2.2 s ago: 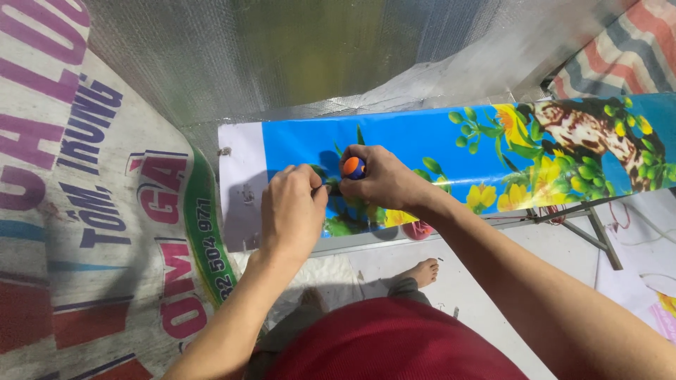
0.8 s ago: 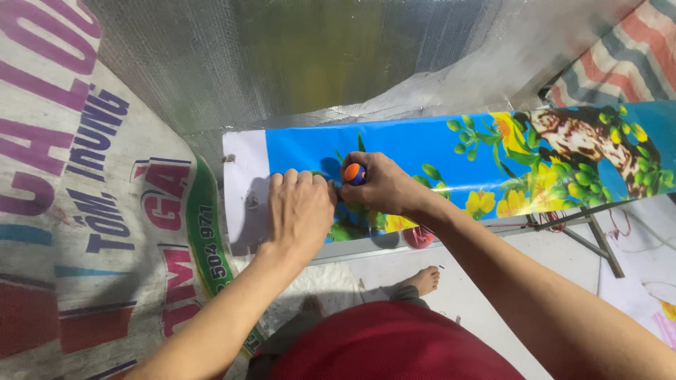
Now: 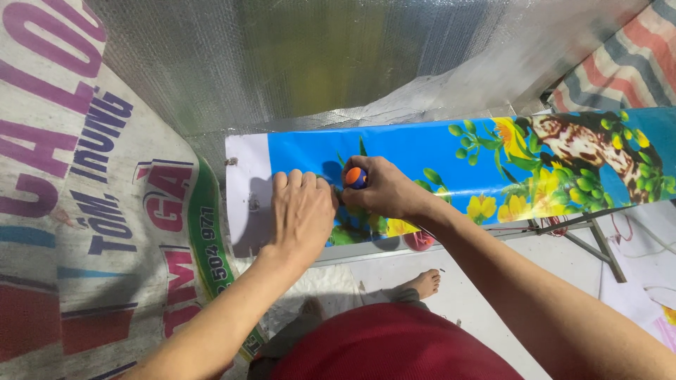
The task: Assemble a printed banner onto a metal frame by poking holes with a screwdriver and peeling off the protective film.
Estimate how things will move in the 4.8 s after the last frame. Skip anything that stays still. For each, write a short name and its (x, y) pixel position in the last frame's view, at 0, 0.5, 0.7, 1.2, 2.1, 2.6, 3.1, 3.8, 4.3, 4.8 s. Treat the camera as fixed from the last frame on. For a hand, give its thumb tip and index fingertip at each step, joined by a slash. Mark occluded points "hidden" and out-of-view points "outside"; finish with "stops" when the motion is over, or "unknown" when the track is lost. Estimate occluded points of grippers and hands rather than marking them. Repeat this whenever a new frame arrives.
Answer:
screwdriver with blue and orange handle: (355, 178) (354, 179) (354, 178) (355, 178) (354, 177) (353, 177) (353, 178) (387, 167) (436, 250) (442, 247)
left hand: (329, 190)/(317, 202) (327, 195)/(317, 201) (326, 198)/(317, 202) (329, 198)/(318, 203) (329, 200)/(321, 197) (327, 196)/(323, 197) (325, 197)/(322, 194) (324, 198)/(319, 192) (331, 195)/(331, 168) (340, 189)/(325, 158)
right hand: (337, 196)/(340, 184) (338, 196)/(340, 185) (336, 197)/(339, 185) (337, 195)/(341, 185) (337, 196)/(340, 183) (336, 197)/(340, 184) (335, 195)/(339, 182) (373, 176)/(367, 153) (396, 248)/(386, 177) (405, 250)/(386, 182)

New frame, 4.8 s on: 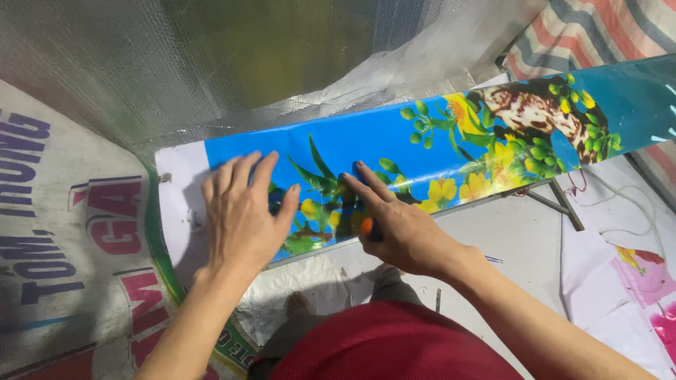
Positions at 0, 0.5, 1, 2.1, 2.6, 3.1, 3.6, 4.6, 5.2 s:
screwdriver with blue and orange handle: (407, 236) (469, 201) (485, 231) (492, 231) (486, 231) (481, 225) (482, 228) (472, 229) (476, 237)
left hand: (295, 191)/(275, 159) (332, 182)/(304, 147) (327, 238)/(334, 236) (266, 220)/(269, 216) (265, 217)/(262, 218) (261, 217)/(249, 231) (262, 217)/(249, 221) (277, 217)/(264, 225) (376, 122)/(369, 124)
right hand: (371, 244)/(343, 177) (432, 190)/(445, 145) (508, 176)/(516, 183) (520, 182)/(519, 183) (511, 181)/(518, 184) (521, 172)/(513, 182) (512, 175)/(508, 184) (495, 182)/(506, 188) (493, 191)/(507, 198)

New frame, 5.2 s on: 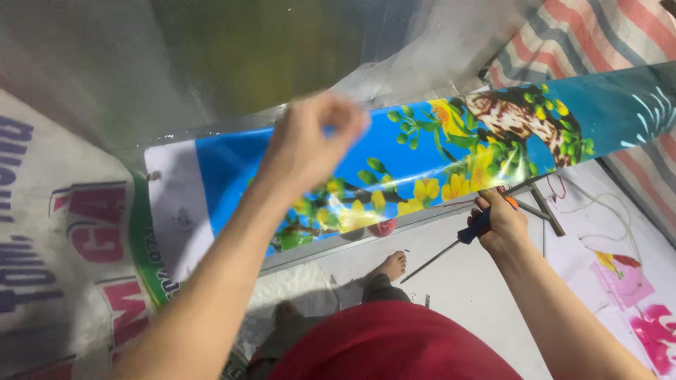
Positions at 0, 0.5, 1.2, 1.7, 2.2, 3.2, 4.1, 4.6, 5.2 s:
screwdriver with blue and orange handle: (465, 236) (537, 266) (587, 212) (633, 145) (667, 97) (628, 97) outside outside outside
metal frame covered with blue floral banner: (435, 153) (428, 145) (379, 123) (350, 138) (441, 164) (534, 164) (531, 219) (537, 238) (516, 249)
left hand: (370, 118)/(364, 122) (368, 133)/(343, 116) (317, 86)/(280, 109) (277, 127)/(271, 147) (411, 99)/(382, 109) (549, 105)/(519, 118) (448, 300)/(432, 297) (454, 312)/(432, 303) (449, 320)/(425, 301)
right hand: (480, 192)/(493, 199) (531, 216)/(540, 212) (562, 208)/(564, 215) (633, 126)/(621, 136) (659, 98)/(656, 84) (623, 104)/(610, 91) outside/(663, 149) outside/(669, 168) outside/(664, 183)

